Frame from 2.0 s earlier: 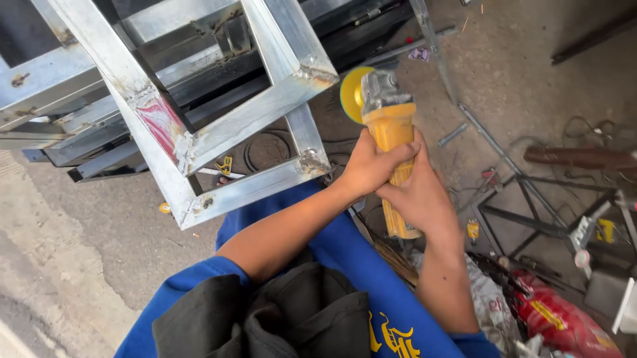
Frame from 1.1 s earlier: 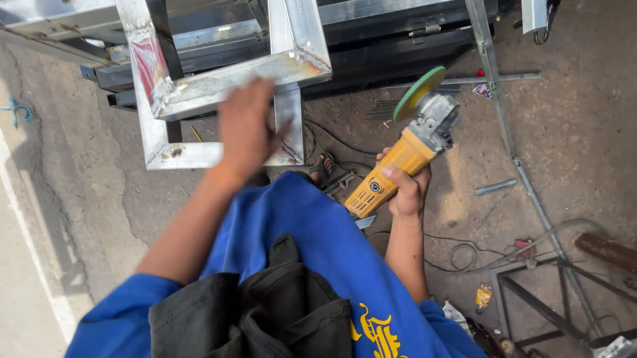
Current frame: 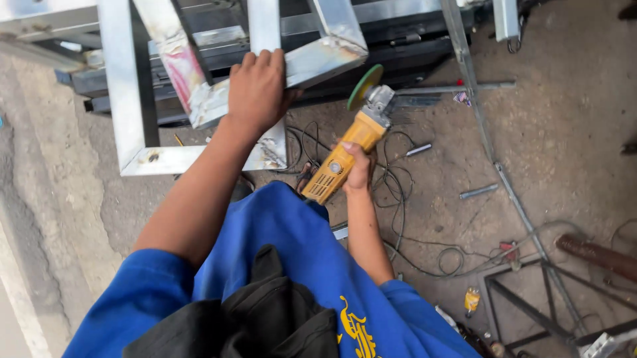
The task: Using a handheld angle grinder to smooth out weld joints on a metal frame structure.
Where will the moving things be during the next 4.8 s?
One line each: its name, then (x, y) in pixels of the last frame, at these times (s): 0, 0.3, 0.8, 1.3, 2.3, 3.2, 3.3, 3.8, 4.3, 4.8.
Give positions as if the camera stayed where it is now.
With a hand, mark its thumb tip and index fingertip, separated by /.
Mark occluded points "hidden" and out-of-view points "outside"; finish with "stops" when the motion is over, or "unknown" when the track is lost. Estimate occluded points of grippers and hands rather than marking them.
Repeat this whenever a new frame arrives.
yellow angle grinder: (356, 139) (354, 130) (352, 123) (350, 119) (358, 115) (356, 116) (357, 116) (358, 117) (354, 117) (364, 120)
welded rectangular steel tube frame: (284, 76) (283, 74) (288, 72) (291, 67) (290, 60) (290, 58) (290, 58) (290, 55) (289, 55) (282, 70)
left hand: (299, 94)/(276, 66) (300, 94)/(274, 66) (305, 92)/(279, 62) (300, 92)/(283, 57) (295, 92)/(281, 56) (290, 93)/(282, 55) (291, 94)/(282, 55) (291, 92)/(284, 53) (294, 91)/(284, 53) (294, 97)/(278, 62)
right hand: (346, 146)/(348, 130) (345, 138)/(342, 126) (343, 132)/(336, 127) (340, 126)/(340, 112) (345, 117)/(355, 113) (339, 118)/(354, 110) (344, 116)/(356, 110) (345, 117)/(354, 112) (337, 118)/(349, 111) (347, 123)/(357, 117)

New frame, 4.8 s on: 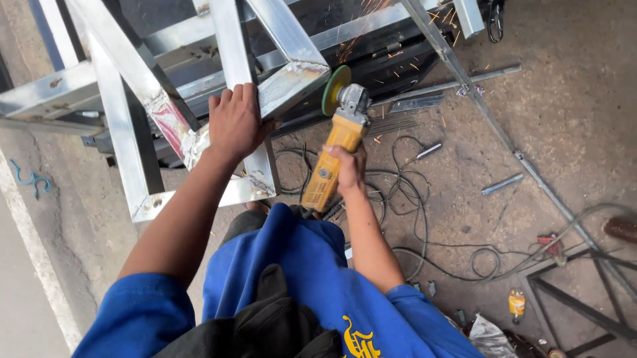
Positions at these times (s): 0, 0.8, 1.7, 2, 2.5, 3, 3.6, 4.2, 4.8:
yellow angle grinder: (342, 137) (353, 172) (355, 160) (356, 161) (356, 159) (353, 167) (351, 163) (357, 168) (350, 165)
welded rectangular steel tube frame: (259, 103) (230, 140) (231, 140) (231, 141) (232, 140) (232, 141) (230, 142) (163, 122) (188, 131)
left hand: (273, 127)/(252, 98) (258, 151)/(227, 131) (260, 153)/(227, 133) (259, 154)/(228, 131) (258, 155)/(229, 130) (252, 157)/(225, 129) (256, 153)/(227, 132) (193, 144)/(149, 105) (215, 152)/(179, 120)
right hand: (324, 144)/(338, 134) (350, 181)/(340, 175) (354, 171)/(340, 162) (356, 173)/(343, 171) (353, 171)/(345, 167) (344, 179)/(340, 166) (348, 173)/(337, 167) (350, 182)/(342, 165) (343, 181)/(334, 160)

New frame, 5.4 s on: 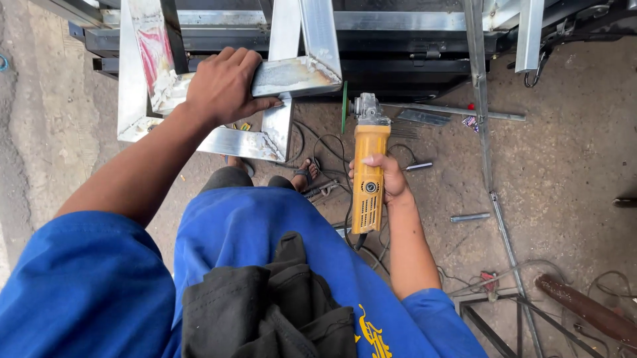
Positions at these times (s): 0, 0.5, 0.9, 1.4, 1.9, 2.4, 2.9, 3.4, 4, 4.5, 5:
yellow angle grinder: (370, 153) (368, 148) (368, 147) (367, 146) (368, 147) (365, 147) (366, 145) (354, 145) (357, 149) (353, 145) (351, 144)
welded rectangular steel tube frame: (253, 82) (253, 83) (255, 83) (254, 80) (255, 83) (255, 79) (253, 80) (253, 76) (253, 77) (275, 72) (278, 71)
left hand: (281, 104)/(253, 70) (279, 107)/(254, 71) (280, 106)/(256, 71) (277, 104)/(254, 71) (274, 107)/(255, 69) (273, 106)/(253, 69) (273, 108)/(252, 70) (270, 106)/(249, 67) (271, 106)/(250, 68) (304, 97)/(275, 65) (304, 95)/(277, 62)
right hand: (368, 160)/(353, 159) (367, 156)/(352, 152) (366, 156)/(352, 151) (363, 154)/(351, 147) (359, 152)/(353, 139) (357, 154)/(350, 142) (356, 153)/(351, 139) (343, 151)/(344, 142) (341, 154)/(345, 137) (330, 155)/(359, 137) (329, 151)/(358, 133)

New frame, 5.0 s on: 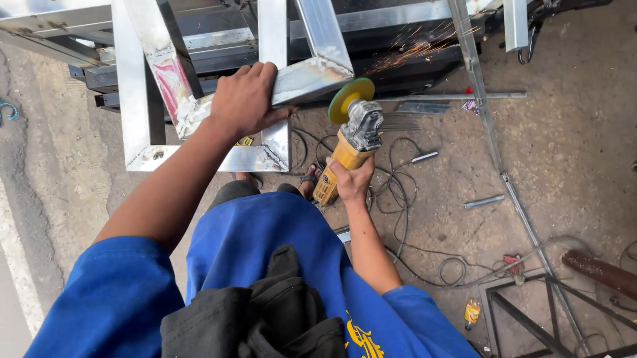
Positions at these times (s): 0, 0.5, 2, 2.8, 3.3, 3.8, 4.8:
yellow angle grinder: (351, 149) (355, 147) (368, 140) (363, 135) (363, 142) (374, 146) (379, 157)
welded rectangular steel tube frame: (271, 89) (272, 90) (268, 68) (268, 72) (267, 84) (260, 98) (257, 115)
left hand: (299, 109)/(268, 81) (290, 114)/(268, 80) (290, 102)/(259, 58) (284, 106)/(267, 61) (280, 116)/(265, 72) (270, 125)/(258, 82) (271, 135)/(263, 99)
right hand: (330, 159)/(356, 138) (338, 157)/(360, 133) (341, 145)/(370, 122) (337, 141)/(369, 122) (334, 147)/(364, 127) (358, 156)/(363, 140) (366, 167)/(371, 150)

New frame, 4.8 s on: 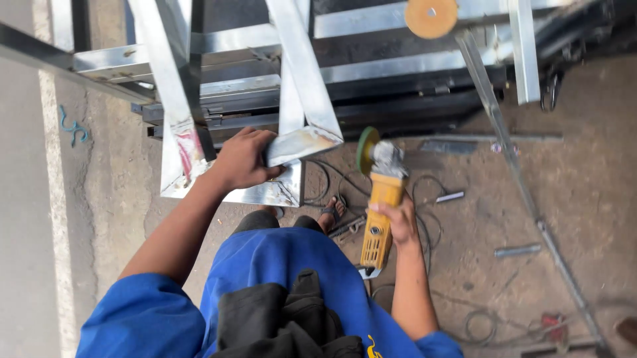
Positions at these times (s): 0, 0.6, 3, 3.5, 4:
yellow angle grinder: (384, 197) (412, 224) (287, 231) (174, 145) (164, 115)
welded rectangular steel tube frame: (271, 153) (273, 148) hidden hidden (70, 89)
left hand: (281, 172)/(278, 139) (293, 60)/(277, 43) unknown
right hand: (370, 206)/(378, 189) (407, 224)/(407, 212) (261, 237)/(302, 218) (150, 171)/(189, 126) (152, 143)/(174, 102)

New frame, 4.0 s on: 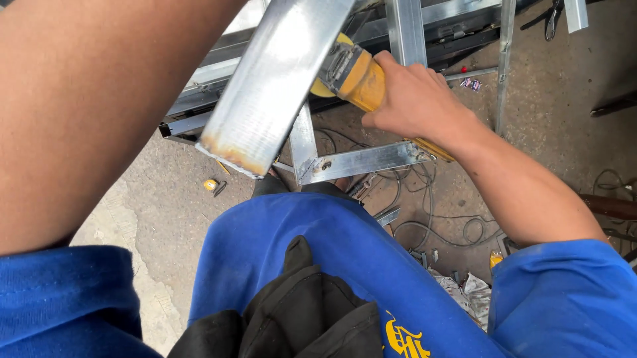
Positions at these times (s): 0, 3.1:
yellow angle grinder: (372, 92) (392, 104)
welded rectangular steel tube frame: (277, 80) (303, 77)

